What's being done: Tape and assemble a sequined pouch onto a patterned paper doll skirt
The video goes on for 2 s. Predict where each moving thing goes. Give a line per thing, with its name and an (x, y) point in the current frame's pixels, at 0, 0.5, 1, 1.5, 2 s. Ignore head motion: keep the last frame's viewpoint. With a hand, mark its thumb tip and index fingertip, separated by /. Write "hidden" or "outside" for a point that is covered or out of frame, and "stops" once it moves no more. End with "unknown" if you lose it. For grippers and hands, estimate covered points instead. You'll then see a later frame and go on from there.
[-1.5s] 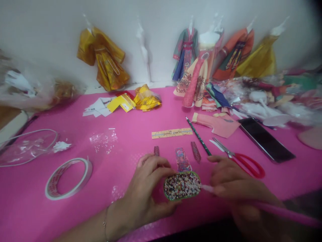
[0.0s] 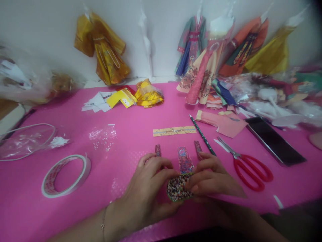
oval tray of multicolored sequins: (182, 188) (181, 188) (182, 186) (190, 202) (191, 208)
pink picker pen: (236, 201) (236, 201) (236, 191) (219, 156) (209, 153)
left hand: (179, 195)/(179, 176) (179, 194)/(180, 176) (180, 195)/(181, 176) (183, 210)/(194, 189) (186, 220)/(196, 194)
right hand: (191, 190)/(191, 197) (190, 190)/(189, 196) (197, 190)/(197, 193) (204, 163)/(202, 160) (195, 165)/(193, 164)

